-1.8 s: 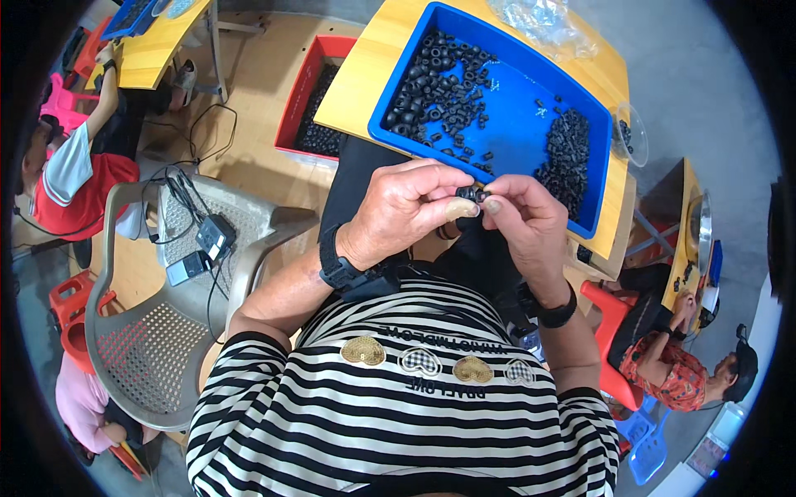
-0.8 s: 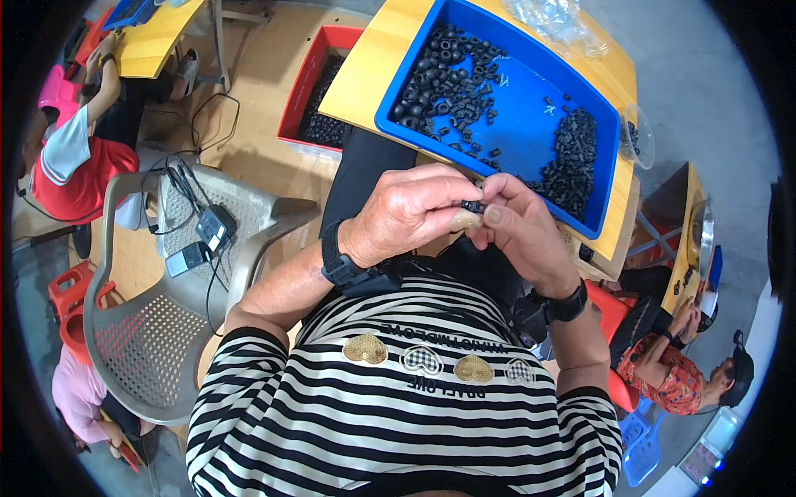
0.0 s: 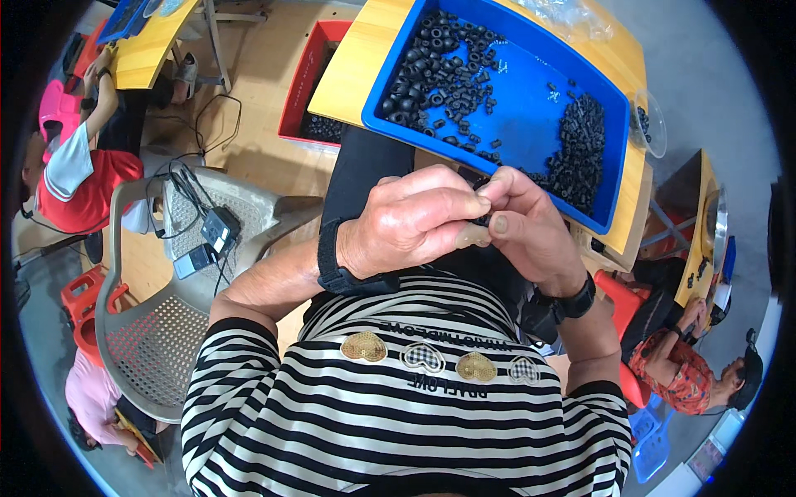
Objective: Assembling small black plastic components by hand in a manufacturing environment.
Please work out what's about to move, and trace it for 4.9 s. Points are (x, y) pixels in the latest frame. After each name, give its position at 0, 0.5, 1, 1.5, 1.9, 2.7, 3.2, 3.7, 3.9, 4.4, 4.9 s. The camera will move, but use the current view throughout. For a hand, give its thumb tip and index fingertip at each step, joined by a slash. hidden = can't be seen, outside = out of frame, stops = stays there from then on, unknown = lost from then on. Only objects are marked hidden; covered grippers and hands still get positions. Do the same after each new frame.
small black plastic assembly: (480, 219) (488, 200) (476, 209) (482, 221) (490, 214) (482, 202) (638, 144) hidden hidden hidden hidden
left hand: (474, 229)/(482, 205) (489, 221)/(500, 187) (470, 222)/(483, 194) (475, 231)/(489, 203) (479, 222)/(495, 198) (484, 217)/(483, 194) (461, 220)/(458, 209) (457, 213)/(455, 200) (457, 214)/(455, 200) (457, 215)/(455, 199) (452, 210)/(449, 196)
right hand: (497, 217)/(483, 197) (500, 201)/(496, 172) (481, 214)/(466, 189) (481, 230)/(468, 226) (493, 212)/(470, 212) (496, 203)/(496, 199) (645, 149)/(642, 145) (568, 139)/(565, 126) (526, 155)/(522, 140) (503, 150)/(504, 143) (516, 144)/(516, 137)

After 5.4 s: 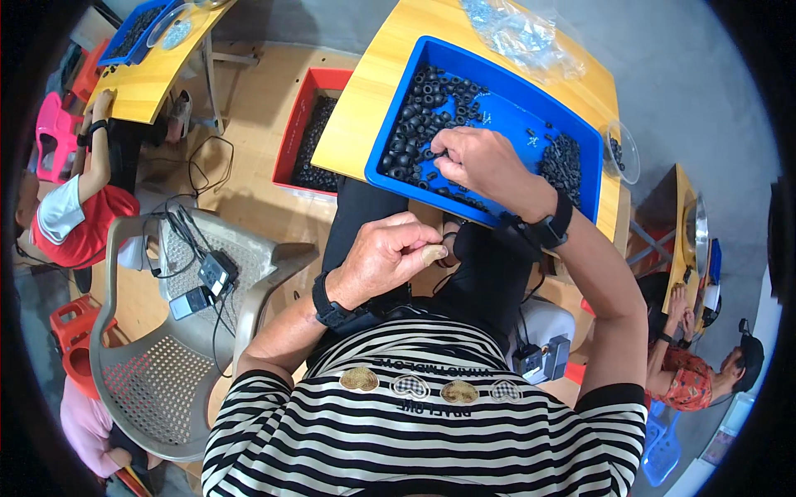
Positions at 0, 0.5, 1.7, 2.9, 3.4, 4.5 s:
round black plastic cap: hidden (439, 153) (454, 184) (410, 177) (396, 174) (410, 162)
pinch of small silver metal parts: hidden hidden hidden hidden (480, 34) (523, 114)
left hand: (442, 252)/(437, 240) (430, 243)/(426, 232) (456, 194)/(454, 177) (419, 190)/(409, 162) (411, 187)/(400, 162) (416, 172)/(412, 149)
right hand: (447, 161)/(442, 151) (440, 162)/(436, 149) (506, 199)/(506, 184) (489, 34)/(495, 23) (480, 51)/(477, 36) (524, 112)/(521, 108)

